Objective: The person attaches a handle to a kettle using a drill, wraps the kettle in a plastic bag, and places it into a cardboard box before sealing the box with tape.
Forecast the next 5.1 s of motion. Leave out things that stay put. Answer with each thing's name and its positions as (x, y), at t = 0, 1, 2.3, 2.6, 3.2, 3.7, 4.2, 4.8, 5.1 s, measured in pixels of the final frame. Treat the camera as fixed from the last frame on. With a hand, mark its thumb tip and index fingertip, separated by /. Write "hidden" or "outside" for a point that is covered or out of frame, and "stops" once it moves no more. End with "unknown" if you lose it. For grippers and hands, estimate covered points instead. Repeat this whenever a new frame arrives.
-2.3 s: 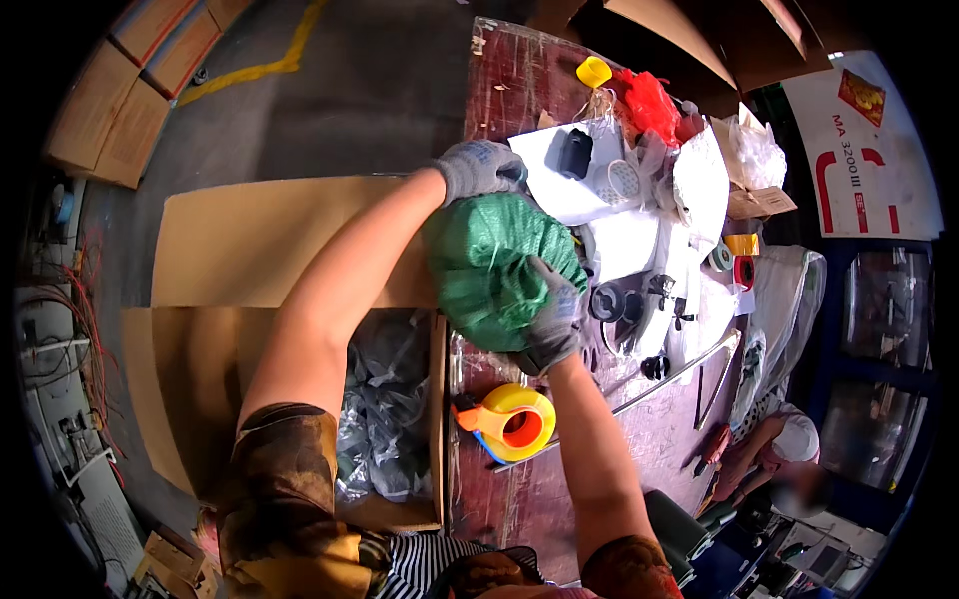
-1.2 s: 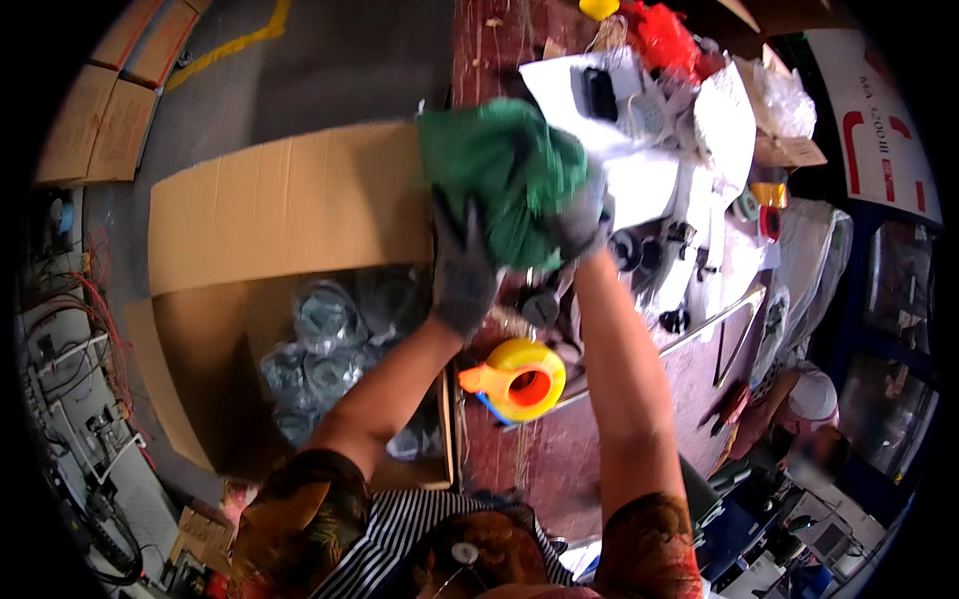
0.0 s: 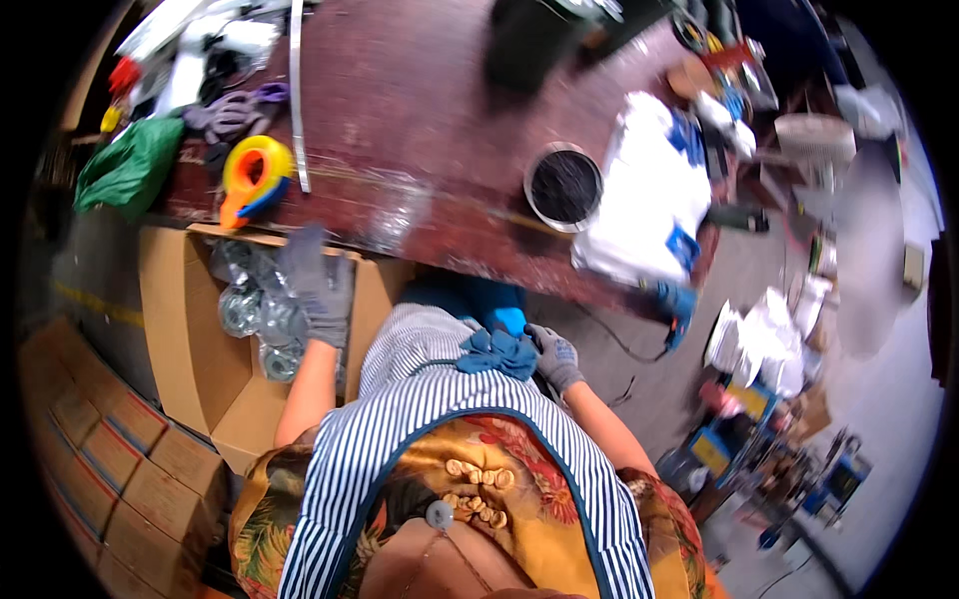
red plastic stool: hidden (485, 467) (496, 385) hidden hidden hidden hidden hidden hidden
L-shaped metal rod: (297, 82) (297, 82) (297, 82) (297, 82) (297, 82) (297, 82) (297, 82) (297, 82) (280, 41)
left hand: (347, 253)/(321, 227) (437, 202)/(428, 173) (453, 208)/(462, 178) (459, 213)/(462, 184) (457, 180)/(451, 159) (489, 220)/(475, 191) (486, 230)/(477, 202) (370, 170)/(335, 155) (299, 126)/(262, 114)
right hand: (523, 342)/(528, 325) (479, 448)/(485, 443) (474, 365)/(476, 362) (505, 345)/(508, 343) (559, 334)/(561, 327) (567, 295)/(572, 287) (581, 312)/(591, 294) (524, 284)/(525, 262) (528, 288)/(519, 266)

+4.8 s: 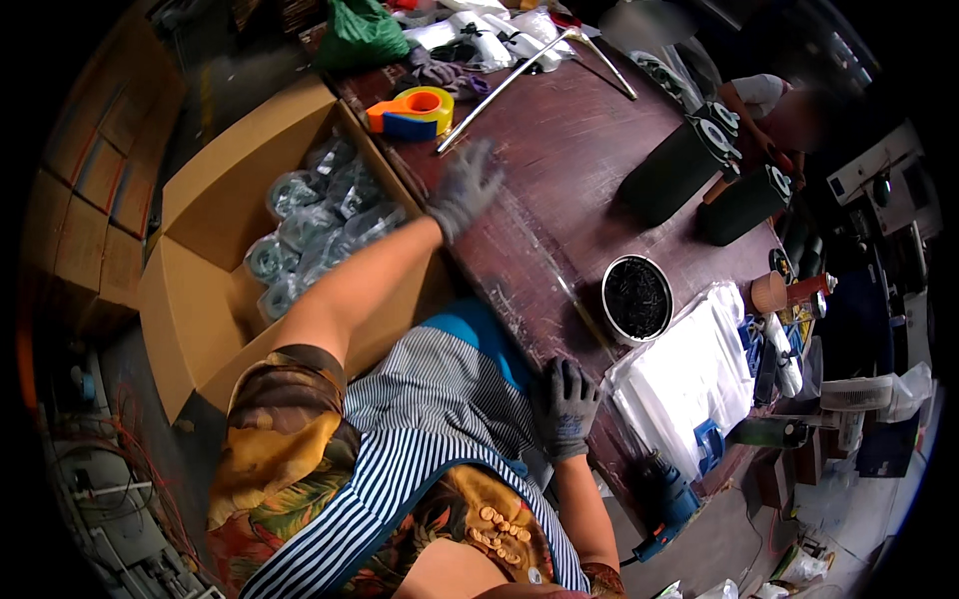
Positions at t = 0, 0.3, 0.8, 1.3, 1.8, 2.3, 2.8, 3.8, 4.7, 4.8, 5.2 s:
L-shaped metal rod: (503, 85) (514, 64) (573, 99) (605, 166) (545, 226) (500, 80) (554, 165) stops
green kettle with wooden handle: (676, 171) (676, 171) (676, 171) (685, 179) (675, 215) (634, 193) (638, 205) (511, 413) (515, 415) (516, 414) (532, 433)
green kettle with wooden handle: (743, 207) (743, 207) (743, 207) (742, 221) (733, 259) (697, 282) stops
green kettle with wooden handle: (719, 123) (719, 123) (719, 123) (742, 166) (750, 194) (672, 247) stops
blue electric drill: (670, 496) (670, 496) (670, 496) (670, 496) (670, 496) (670, 496) (670, 496) (622, 460) (621, 468) stops
left hand: (500, 176)/(489, 141) (471, 129)/(459, 97) (530, 159)/(529, 147) (530, 191)/(539, 178) (439, 294)/(455, 263) (465, 130)/(465, 124) (708, 203)/(712, 128) (490, 361)/(501, 315) (531, 365)/(558, 351) (531, 363)/(559, 351) (503, 401)/(535, 389)
right hand: (540, 387)/(558, 361) (539, 396)/(549, 364) (539, 403)/(554, 370) (529, 395)/(546, 362) (533, 391)/(550, 360) (531, 387)/(547, 358) (540, 394)/(556, 366) (600, 515)/(630, 515) (596, 518)/(625, 512) stops

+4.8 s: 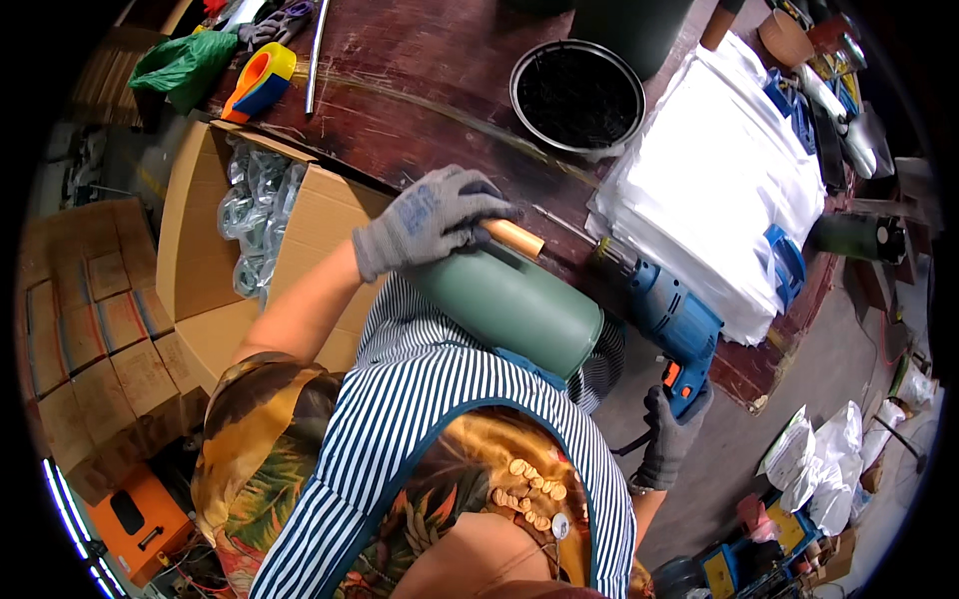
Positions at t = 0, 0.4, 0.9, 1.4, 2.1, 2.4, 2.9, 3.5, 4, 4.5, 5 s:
green kettle with wooden handle: (502, 301) (523, 320) (513, 310) (508, 302) stops
blue electric drill: (673, 314) (672, 321) (672, 317) (668, 316) (672, 315) (655, 314) (654, 308) (656, 306) (658, 303) (688, 356) (686, 348)
black screw: hidden hidden hidden hidden hidden (516, 186) (530, 172) (534, 165) (534, 166) (574, 241) hidden
left hand: (478, 241)/(507, 209) (448, 307)/(481, 276) (489, 245)/(515, 212) (606, 94)/(609, 67) (581, 68)/(583, 56) (516, 157)/(525, 166) (514, 165)/(532, 172) (525, 156)/(525, 163) (527, 162)/(528, 162) (497, 239)/(514, 206) (496, 194)/(520, 170)
right hand: (657, 391)/(696, 373) (653, 390)/(694, 374) (649, 392)/(686, 374) (647, 390)/(684, 373) (650, 387)/(687, 370) (633, 389)/(670, 373) (626, 384)/(663, 373) (626, 383)/(663, 370) (685, 367)/(650, 351) (718, 409)/(684, 395) (725, 396)/(688, 389)

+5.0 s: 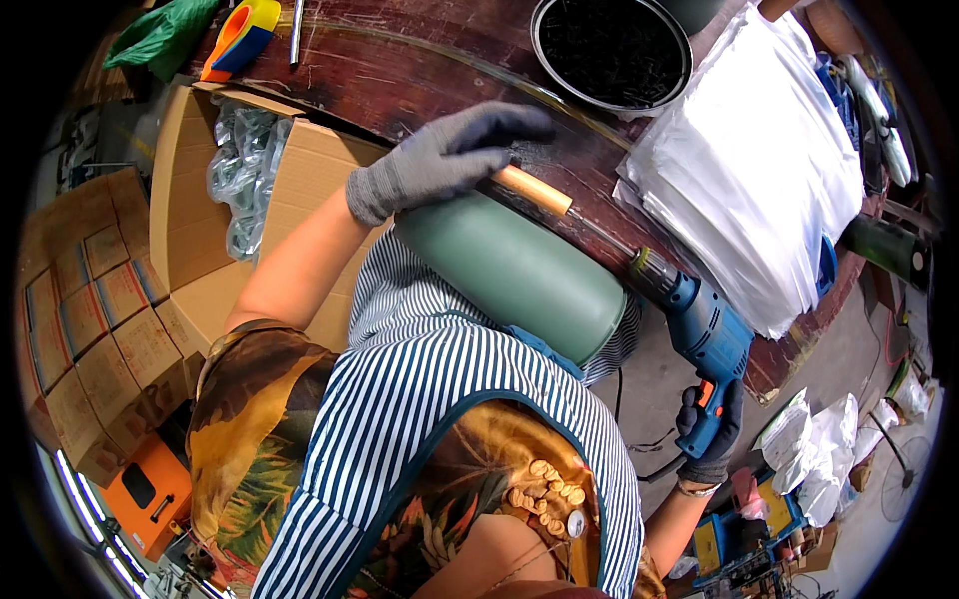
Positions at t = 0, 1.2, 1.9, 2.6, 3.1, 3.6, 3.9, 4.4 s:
green kettle with wooden handle: (512, 273) (517, 278) (479, 288) (547, 225) (554, 252) stops
blue electric drill: (706, 329) (690, 303) (762, 336) (773, 335) stops
clear plastic bag: hidden hidden hidden (748, 144) (760, 170) (716, 159) (573, 144) (576, 234)
left hand: (509, 149)/(538, 121) (543, 176)/(556, 145) (504, 272)/(482, 220) (607, 368)/(629, 371) (767, 179)/(756, 143) (726, 65)/(747, 76) (491, 138)/(518, 98) (439, 298)/(461, 287)
right hand: (739, 385)/(703, 372) (713, 361)/(688, 340) (783, 375)/(788, 358) (725, 158)/(759, 136) (807, 180)/(792, 172) (737, 247)/(731, 221) (665, 328)/(677, 314) (577, 380)/(589, 358)

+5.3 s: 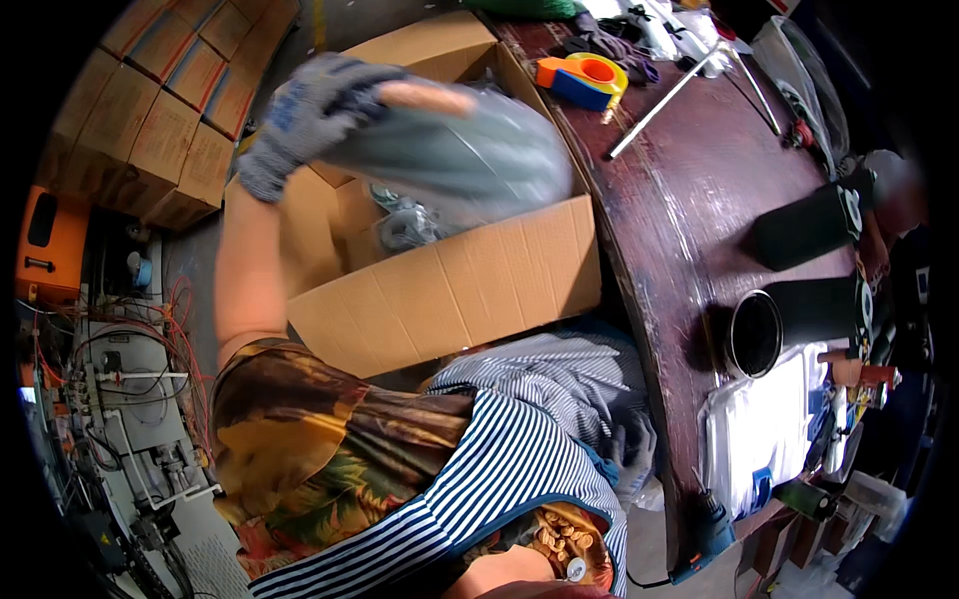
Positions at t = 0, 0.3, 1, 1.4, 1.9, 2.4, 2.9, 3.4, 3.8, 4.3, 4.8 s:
green kettle with wooden handle: (442, 147) (358, 139) (383, 145) stops
green kettle with wooden handle: (817, 308) (817, 308) (817, 308) (839, 336) (615, 404) (641, 412) stops
blue electric drill: (706, 526) (706, 526) (706, 526) (706, 526) (698, 516) (687, 490) (683, 493) (683, 482) (684, 482) (686, 480) (675, 515)
clear plastic bag: (457, 150) (353, 134) (383, 145) stops
black screw: hidden hidden hidden hidden hidden hidden hidden (693, 354) (693, 356) (682, 345) (639, 397)
left hand: (367, 113)/(395, 79) (385, 145)/(386, 139) (806, 314)/(849, 307) (842, 344)/(881, 335) (636, 334)/(633, 314) (750, 342)/(768, 323) (734, 322)/(738, 320) (695, 349)/(687, 350) (696, 353)/(690, 353) (706, 350)/(713, 333) (660, 375)/(676, 367)
right hand: (616, 434)/(634, 417) (611, 420)/(621, 406) (605, 445)/(623, 430) (672, 560)/(691, 573) (658, 550)/(681, 555) (644, 524)/(672, 535) (641, 528)/(659, 534) (641, 516)/(662, 523) (640, 518)/(662, 525) (671, 529)/(657, 508) (674, 557)/(655, 543)

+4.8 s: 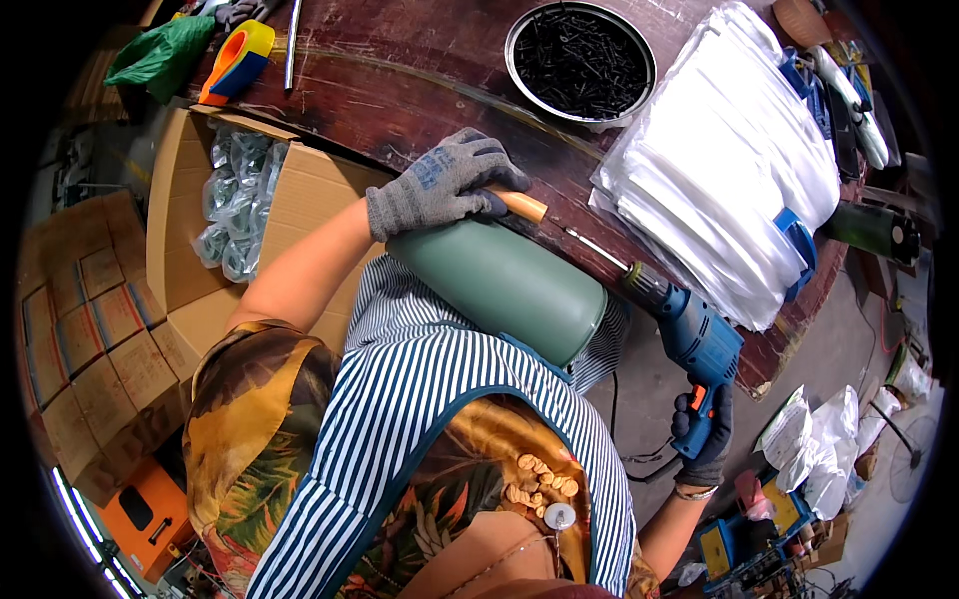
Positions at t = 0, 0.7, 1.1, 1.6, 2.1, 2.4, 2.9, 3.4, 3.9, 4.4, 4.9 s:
green kettle with wooden handle: (498, 282) (492, 259) (495, 259) (478, 317) (530, 251) (554, 281) (554, 281) (554, 281) (554, 281) (469, 268) (170, 325)
blue electric drill: (697, 335) (673, 311) (668, 309) (724, 317) (745, 331) stops
clear plastic bag: hidden hidden hidden hidden (738, 166) (739, 160) (754, 178) (676, 208) (566, 249) (424, 297) (168, 325)
left hand: (500, 211)/(519, 183) (492, 152)/(515, 148) (495, 149)/(520, 149) (478, 271)/(460, 247) (591, 335)/(613, 330) (617, 249)/(695, 215) (721, 174)/(694, 156) (597, 133)/(639, 123) (431, 302)/(447, 299) (496, 261)/(551, 243) (185, 334)/(178, 320)
right hand: (728, 388)/(696, 378) (725, 346)/(666, 348) (714, 344)/(660, 341) (753, 359)/(755, 347) (782, 243)/(792, 231) (744, 175)/(746, 173) (838, 222)/(830, 212) (664, 355)/(675, 332) (560, 375)/(570, 357) (517, 299)/(561, 258) (482, 280)/(477, 249)

